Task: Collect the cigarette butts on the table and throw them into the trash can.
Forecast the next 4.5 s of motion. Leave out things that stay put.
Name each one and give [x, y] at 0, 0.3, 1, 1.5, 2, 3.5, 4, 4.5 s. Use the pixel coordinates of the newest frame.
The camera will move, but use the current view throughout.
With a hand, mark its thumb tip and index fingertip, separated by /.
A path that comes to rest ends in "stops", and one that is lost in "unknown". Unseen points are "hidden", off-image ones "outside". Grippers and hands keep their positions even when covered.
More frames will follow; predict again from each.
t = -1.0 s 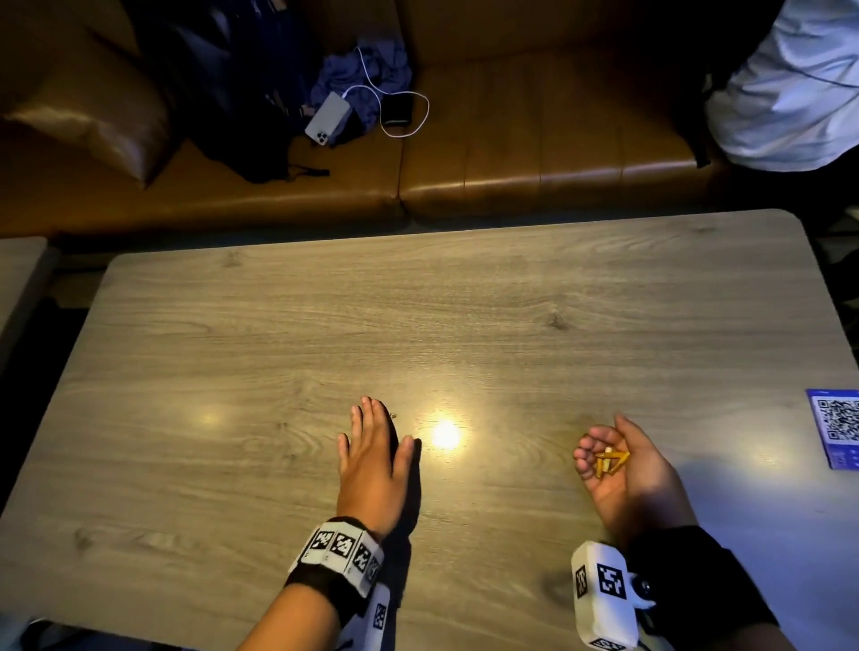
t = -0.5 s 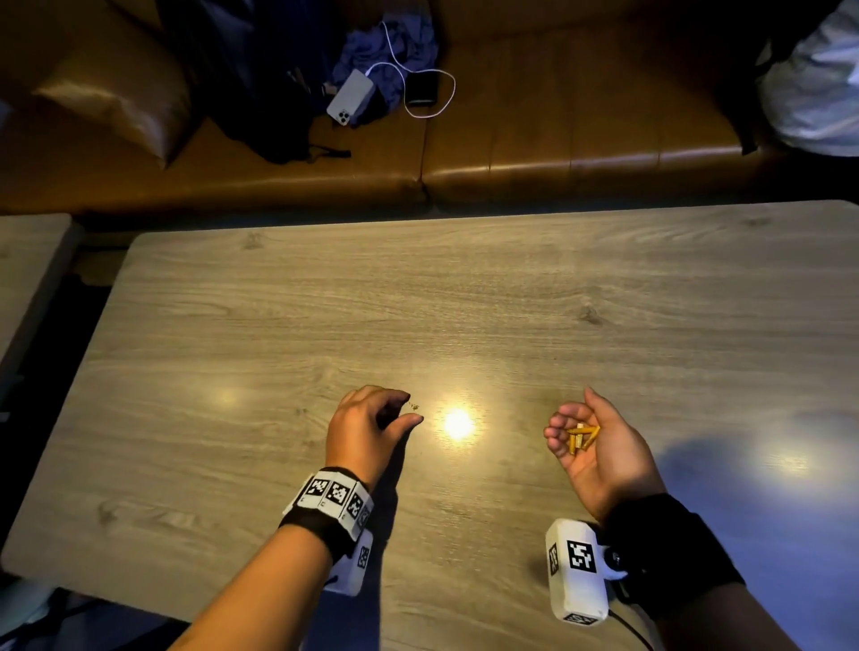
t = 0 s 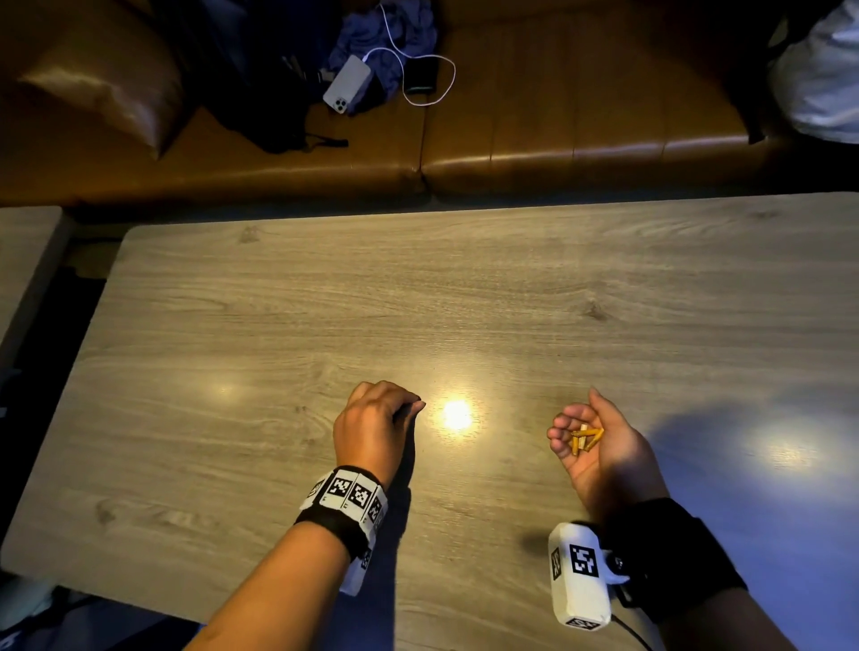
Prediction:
bunch of orange cigarette butts: [585, 438] [576, 439] [550, 437] [533, 436] [539, 446] [239, 604] outside outside
left hand: [423, 406]/[417, 406] [420, 402]/[413, 406] [462, 474]/[461, 469] [420, 430]/[409, 402] [422, 418]/[418, 416] outside outside outside
right hand: [588, 389]/[566, 410] [576, 391]/[553, 414] [457, 424]/[434, 445] [531, 392]/[507, 414] [536, 401]/[514, 422] [220, 546]/[217, 596] outside [227, 649]/outside

